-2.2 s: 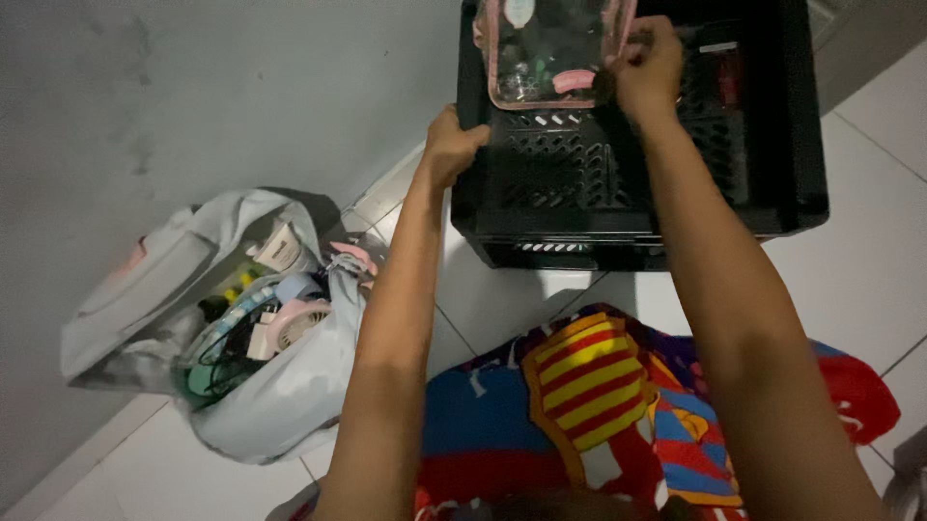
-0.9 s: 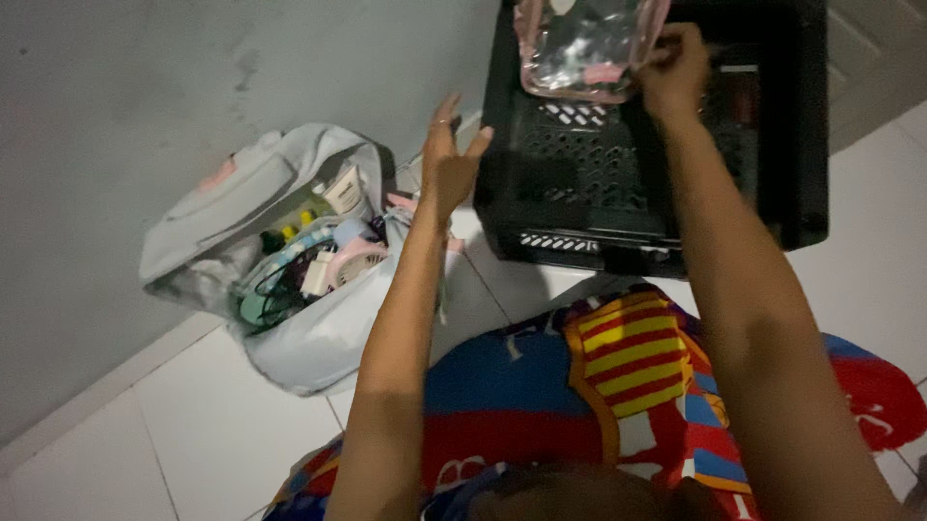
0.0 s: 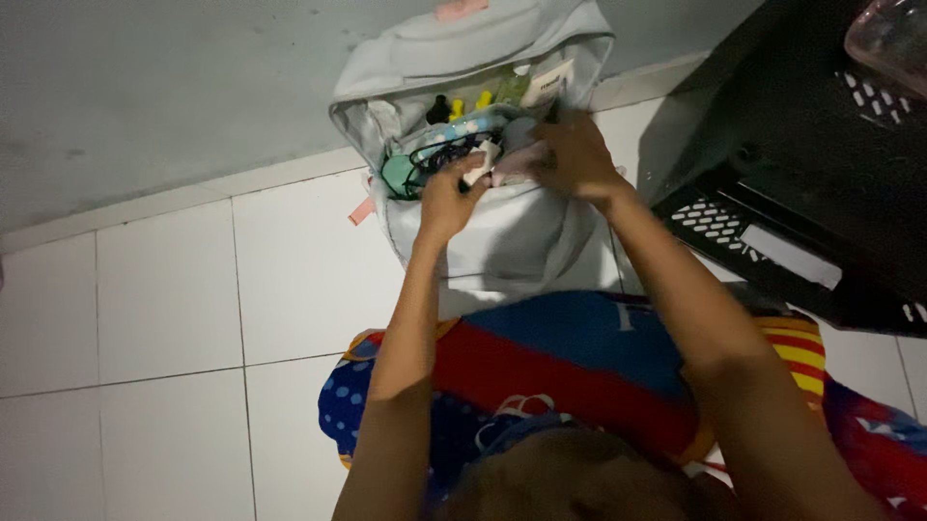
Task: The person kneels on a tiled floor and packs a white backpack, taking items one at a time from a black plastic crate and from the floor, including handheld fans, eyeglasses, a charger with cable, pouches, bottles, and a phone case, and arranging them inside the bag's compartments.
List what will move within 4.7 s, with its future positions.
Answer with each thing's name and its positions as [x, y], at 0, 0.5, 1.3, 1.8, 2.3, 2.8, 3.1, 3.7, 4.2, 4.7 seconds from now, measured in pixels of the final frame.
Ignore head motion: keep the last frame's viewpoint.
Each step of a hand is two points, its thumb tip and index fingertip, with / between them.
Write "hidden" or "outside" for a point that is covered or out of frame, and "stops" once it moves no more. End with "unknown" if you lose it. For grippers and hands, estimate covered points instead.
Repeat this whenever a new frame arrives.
pink handheld fan: [519, 164] [517, 154] [674, 62] outside [913, 77] [899, 69] [876, 72] [884, 67] stops
blue handheld fan: [519, 133] [519, 133] [519, 133] [519, 133] [519, 133] [519, 133] [519, 133] [519, 133] [516, 144] [539, 102]
left hand: [488, 179]/[483, 157] [506, 183]/[495, 146] [634, 148]/[645, 138] [878, 171]/outside [853, 157]/[885, 116] [856, 168]/[891, 99] [750, 115]/[773, 70] [488, 154]/[497, 128] [484, 162]/[493, 135] [521, 164]/[504, 126]
right hand: [531, 174]/[532, 135] [540, 154]/[527, 131] [692, 81]/[755, 8] outside [907, 90]/outside [893, 75]/outside [875, 69]/outside [539, 128]/[541, 108] [529, 160]/[522, 115] [536, 138]/[529, 80]

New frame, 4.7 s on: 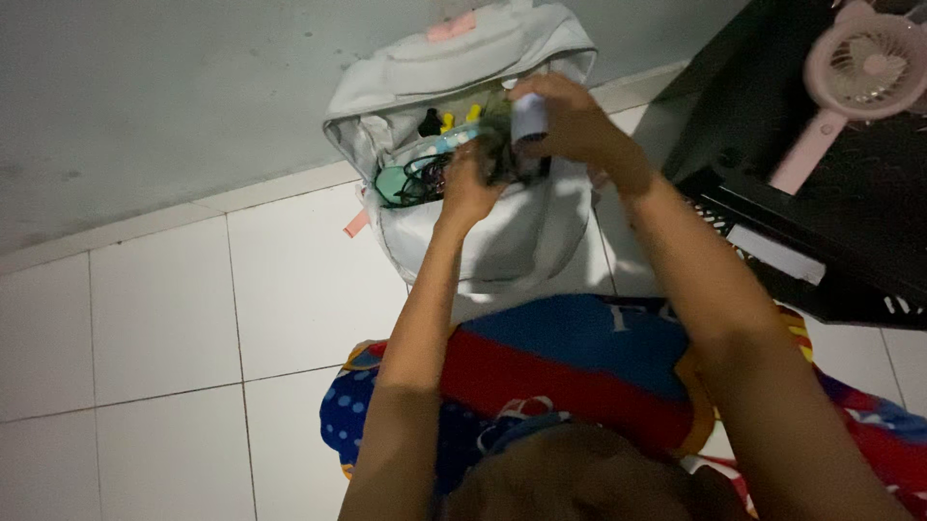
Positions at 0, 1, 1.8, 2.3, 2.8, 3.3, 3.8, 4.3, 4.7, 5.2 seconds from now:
blue handheld fan: [529, 119] [669, 61] outside outside outside [903, 166] stops
left hand: [513, 178]/[496, 142] [672, 140]/[676, 99] [902, 207]/[919, 171] [877, 223]/[902, 186] [777, 255]/[770, 262] [754, 246]/[750, 230] [820, 184]/[832, 142] [658, 144]/[644, 129] [454, 159]/[442, 134] [447, 164]/[438, 143]
right hand: [526, 153]/[518, 98] [663, 120]/[743, 43] outside [896, 157]/outside [918, 180]/outside [829, 266]/[819, 254] [846, 208]/[861, 182] [679, 150]/[690, 143] [489, 152]/[488, 144] [486, 130]/[481, 123]

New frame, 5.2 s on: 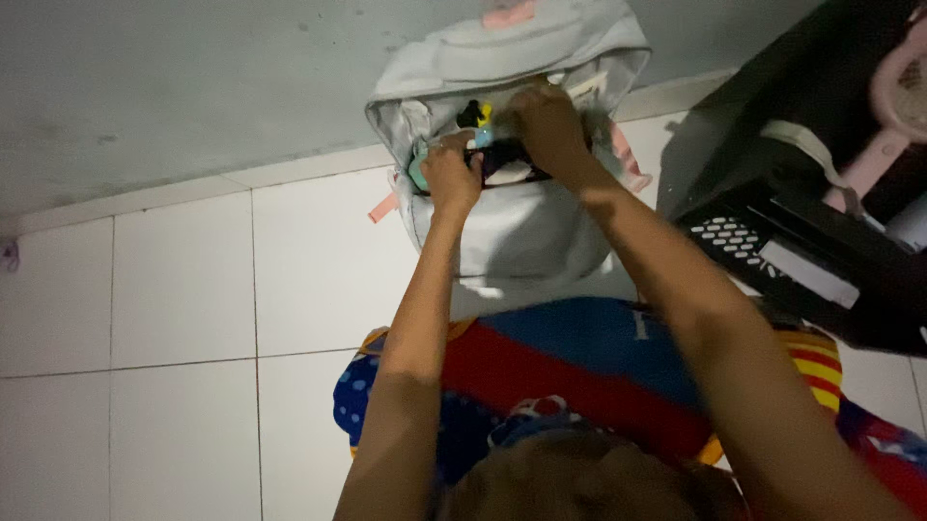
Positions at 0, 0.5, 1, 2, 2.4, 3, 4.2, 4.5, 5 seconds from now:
blue headband with flowers: [484, 136] [481, 120] [523, 43] outside outside outside hidden hidden hidden
white charger with black cable: [507, 174] [507, 174] [507, 174] [507, 174] [507, 174] [507, 174] [507, 174] [507, 174] [502, 153]
left hand: [479, 156]/[471, 134] [471, 150]/[453, 116] [475, 87]/[470, 74] outside outside outside [485, 133]/[483, 116] [478, 159]/[471, 129] [464, 137]/[474, 122]
right hand: [522, 123]/[517, 116] [511, 115]/[509, 105] [578, 52]/[576, 31] unknown

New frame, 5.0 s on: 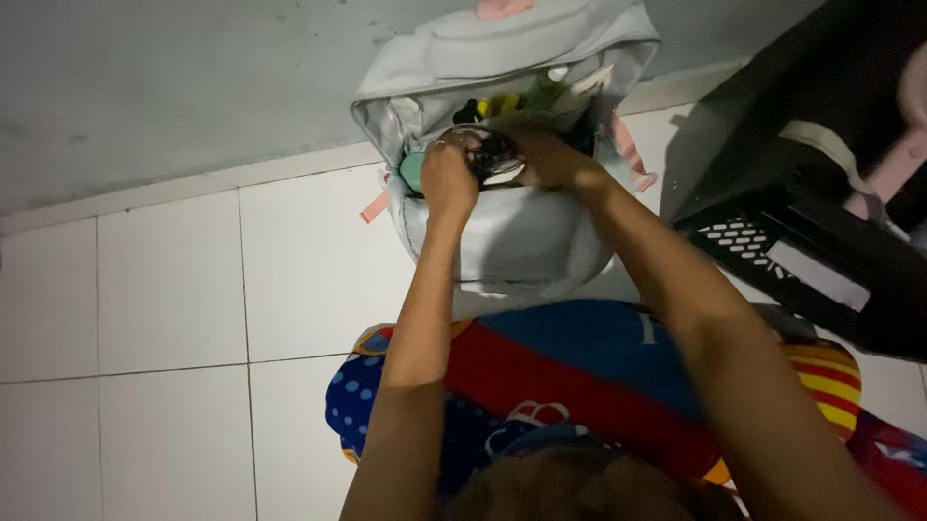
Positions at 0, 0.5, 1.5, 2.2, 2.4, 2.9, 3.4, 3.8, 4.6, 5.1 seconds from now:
round wire-frame eyeglasses: hidden [517, 129] [526, 108] [657, 99] [751, 91] outside outside outside hidden hidden
white charger with black cable: [503, 172] [522, 170] [522, 155] [522, 155] [522, 155] [522, 155] [522, 155] [522, 155] [522, 155] [512, 164]
left hand: [463, 157]/[474, 141] [482, 125]/[488, 113] [457, 121]/[459, 125] [591, 109]/[597, 87] [678, 92]/[693, 73] outside outside outside [635, 100]/[643, 85] [499, 180]/[488, 165]
right hand: [505, 184]/[497, 134] [540, 148]/[542, 124] [578, 93]/[576, 85] [716, 121]/[726, 101] [810, 114]/[849, 81] outside outside outside [647, 101]/[645, 88] [525, 178]/[519, 149]

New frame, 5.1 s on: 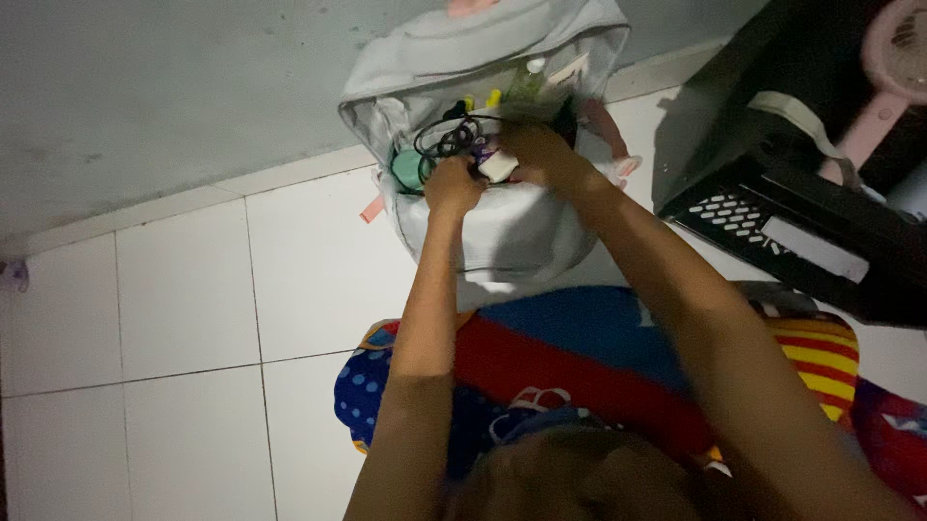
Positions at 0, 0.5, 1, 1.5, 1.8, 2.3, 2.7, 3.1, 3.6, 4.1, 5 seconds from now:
white charger with black cable: [498, 166] [487, 157] [491, 139] [478, 122] [447, 129] [636, 110] [792, 74] outside outside outside hidden
left hand: [485, 183]/[473, 169] [476, 154]/[449, 130] [518, 161]/[476, 107] [431, 121]/[471, 83] [416, 106]/[467, 85] [672, 129]/[655, 86] [854, 77]/[835, 43] outside outside outside [575, 132]/[568, 117]
right hand: [511, 179]/[503, 151] [509, 174]/[492, 143] [497, 171]/[493, 128] [515, 209]/[505, 122] [548, 201]/[539, 183] [724, 56]/[690, 61] [826, 115]/outside outside outside outside [581, 128]/[567, 101]

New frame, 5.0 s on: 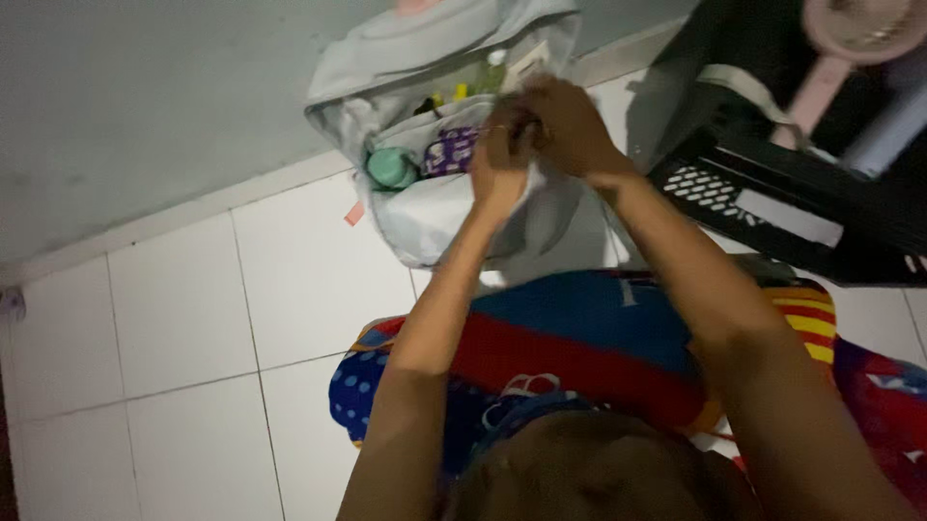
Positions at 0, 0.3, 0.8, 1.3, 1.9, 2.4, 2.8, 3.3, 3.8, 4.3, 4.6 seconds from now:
purple patterned pouch: [452, 151] [479, 155] [479, 154] [458, 132] [481, 155] [613, 225] [702, 256] [694, 207] [690, 203] [701, 193] [701, 193]
left hand: [526, 129]/[519, 115] [440, 158]/[426, 154] [435, 170]/[421, 156] [397, 137]/[391, 126] [407, 128]/[410, 124] [599, 150]/[593, 142] [653, 184]/[658, 171] [651, 183]/[667, 181] [657, 205]/[657, 199] [615, 163]/[609, 140] [448, 133]/[451, 127]
right hand: [531, 125]/[513, 100] [515, 134]/[517, 124] [522, 124]/[522, 116] [508, 100]/[509, 89] [519, 122]/[516, 91] [661, 208]/[663, 191] [744, 235]/[744, 224] [749, 166]/[746, 163] [741, 181]/[760, 188] [627, 192]/[634, 182] [521, 129]/[524, 123]

